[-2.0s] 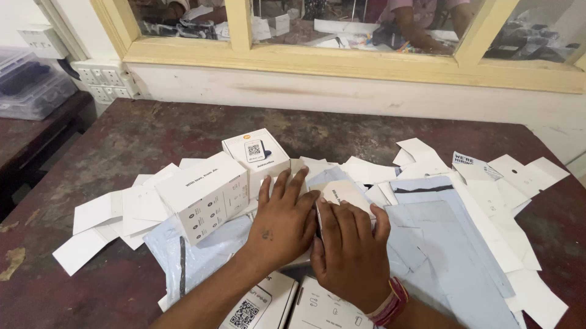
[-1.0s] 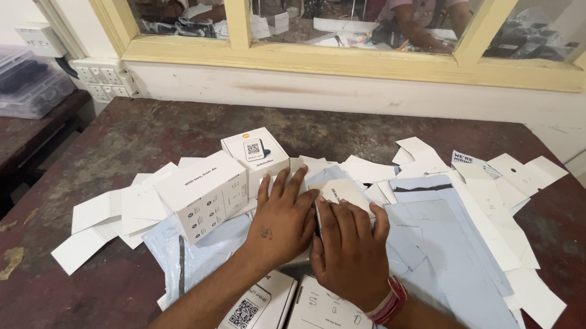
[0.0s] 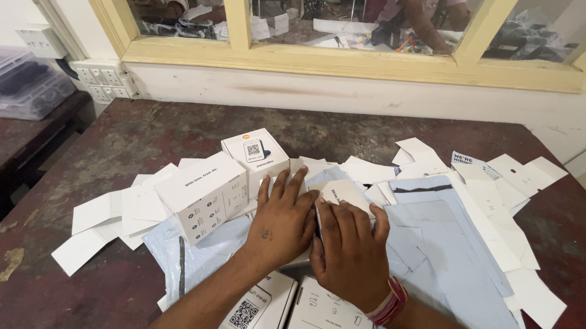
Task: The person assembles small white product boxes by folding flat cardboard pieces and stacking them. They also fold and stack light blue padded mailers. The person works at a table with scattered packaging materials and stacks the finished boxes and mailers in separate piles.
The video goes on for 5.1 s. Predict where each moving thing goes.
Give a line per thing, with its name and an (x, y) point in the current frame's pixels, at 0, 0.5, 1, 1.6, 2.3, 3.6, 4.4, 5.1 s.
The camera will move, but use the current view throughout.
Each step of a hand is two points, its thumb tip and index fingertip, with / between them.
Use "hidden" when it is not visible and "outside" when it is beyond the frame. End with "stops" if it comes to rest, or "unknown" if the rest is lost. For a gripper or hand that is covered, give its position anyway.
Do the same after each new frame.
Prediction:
white product box: (344, 208) (344, 208) (344, 210) (355, 210) (400, 111) (398, 68) (378, 102) (378, 102)
white product box: hidden hidden hidden (289, 227) (289, 227) (289, 227) (289, 227) (311, 223)
left hand: (311, 215)/(313, 191) (312, 211)/(313, 192) (309, 212)/(312, 193) (317, 212)/(311, 178) (354, 158)/(333, 93) (372, 93)/(379, 71) (350, 110)/(357, 99) (274, 213)/(292, 161)
right hand: (318, 240)/(322, 201) (316, 239)/(322, 202) (312, 240)/(321, 204) (359, 215)/(358, 193) (419, 185)/(454, 138) (411, 107)/(423, 75) (405, 121)/(417, 90) (322, 262)/(322, 211)

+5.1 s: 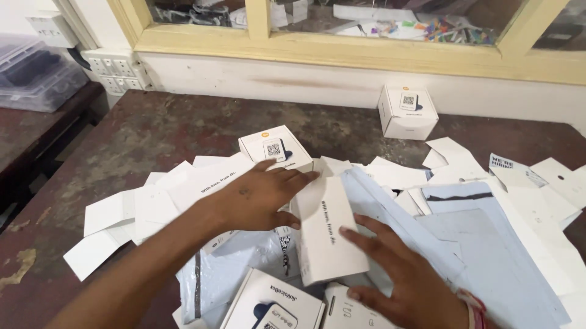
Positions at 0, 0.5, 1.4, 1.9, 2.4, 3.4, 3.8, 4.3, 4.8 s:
white product box: (328, 228) (341, 216) (350, 165) (372, 165) (358, 166) (452, 57) (389, 51) (362, 100) (364, 98)
left hand: (296, 227)/(316, 171) (331, 193)/(327, 144) (315, 195)/(306, 136) (321, 162)/(320, 123) (329, 160)/(325, 125) (400, 144)/(404, 39) (365, 88)/(357, 45) (349, 119)/(342, 108) (343, 113)/(340, 106)
right hand: (350, 286)/(349, 228) (368, 243)/(375, 192) (373, 231)/(371, 226) (367, 225)/(440, 165) (379, 231)/(387, 196) (431, 123)/(496, 65) (395, 94)/(414, 49) (373, 118)/(375, 92) (382, 116)/(378, 95)

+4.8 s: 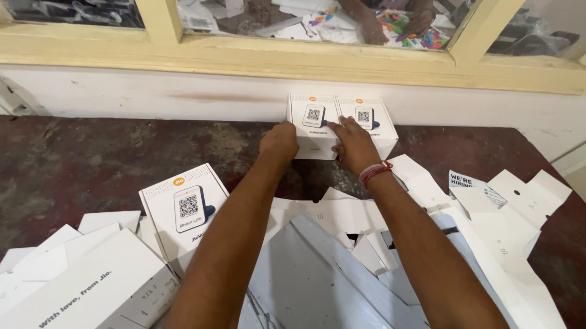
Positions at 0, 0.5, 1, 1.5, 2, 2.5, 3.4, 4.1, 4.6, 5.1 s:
white product box: (188, 212) (188, 212) (199, 222) (204, 203) (252, 124) (254, 103) (261, 129) (260, 140) stops
white product box: (87, 292) (87, 292) (87, 292) (87, 292) (87, 292) (87, 292) (87, 292) (120, 308) (161, 295) (204, 253)
left hand: (291, 145)/(287, 135) (248, 176)/(239, 163) (144, 203)/(143, 200) (137, 210)/(139, 148) (234, 173)/(214, 91) (228, 139)/(212, 87) (237, 145)/(240, 121) outside outside (108, 312)/(18, 301)
right hand: (337, 147)/(330, 123) (288, 183)/(282, 149) (219, 274)/(214, 220) (227, 260)/(229, 212) (278, 178)/(277, 136) (282, 138)/(275, 107) (276, 167)/(275, 141) (184, 326)/(186, 259) outside/(223, 256) (241, 316)/(265, 267)

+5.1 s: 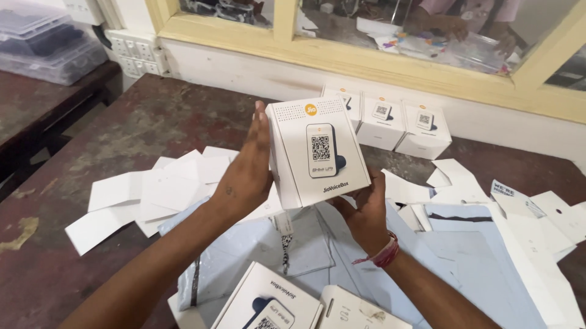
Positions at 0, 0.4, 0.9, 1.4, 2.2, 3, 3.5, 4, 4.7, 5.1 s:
white product box: (316, 153) (376, 141) (445, 117) (452, 109) (436, 108) stops
white product box: (362, 312) (362, 312) (362, 312) (362, 312) (362, 312) (362, 312) outside (445, 250) (458, 72) (419, 64)
left hand: (262, 167)/(267, 116) (333, 194)/(339, 128) (408, 148)/(413, 114) (406, 134)/(427, 104) (413, 124)/(408, 106) outside/(339, 286) (348, 305)/(358, 272) (387, 313)/(411, 256) (416, 118)/(405, 66) (393, 98)/(383, 63)
right hand: (329, 200)/(353, 168) (377, 185)/(408, 164) (449, 160)/(480, 143) (464, 140)/(488, 121) (449, 133)/(467, 122) outside/(421, 316) outside/(407, 312) (448, 280)/(425, 260) (465, 123)/(514, 76) (428, 110)/(450, 73)

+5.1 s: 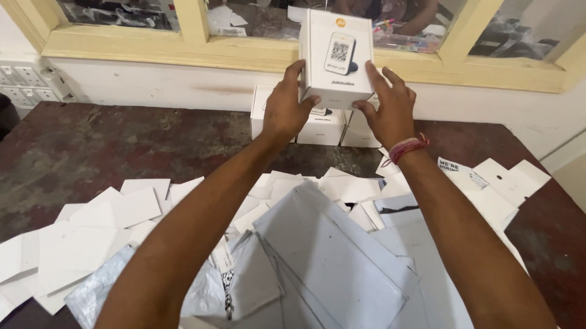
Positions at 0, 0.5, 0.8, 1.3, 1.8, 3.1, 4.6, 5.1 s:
white product box: (337, 59) (317, 85) (316, 90) (317, 95) stops
white product box: outside outside outside outside outside (233, 236) (264, 84) (267, 90)
left hand: (317, 99)/(298, 61) (304, 108)/(289, 84) (298, 112)/(290, 87) (287, 131)/(284, 101) outside (229, 322)/(185, 256) (254, 114)/(239, 84) (251, 156)/(246, 129)
right hand: (356, 107)/(370, 65) (336, 111)/(341, 84) (338, 112)/(336, 89) (331, 127)/(331, 94) outside (256, 300)/(318, 214) (288, 104)/(284, 86) (294, 141)/(297, 104)

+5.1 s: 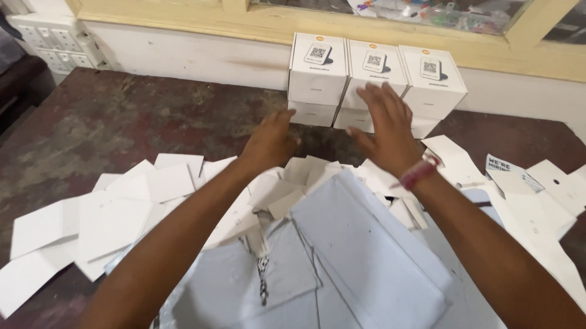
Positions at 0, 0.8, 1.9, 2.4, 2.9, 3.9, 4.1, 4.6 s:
light blue mailer with torn label: (245, 274) (250, 270) (249, 223) (249, 141) (258, 122) (257, 132) stops
left hand: (298, 143)/(294, 113) (247, 298)/(248, 244) (199, 232)/(218, 230) (222, 174)/(224, 151) (248, 151)/(237, 131) (288, 206)/(282, 191) (304, 227)/(296, 213) (281, 217)/(282, 217)
right hand: (350, 131)/(360, 90) (316, 312)/(323, 265) (312, 299)/(286, 235) (265, 180)/(266, 154) (267, 158)/(276, 142) (347, 231)/(352, 200) (370, 278)/(387, 238) (393, 289)/(428, 241)

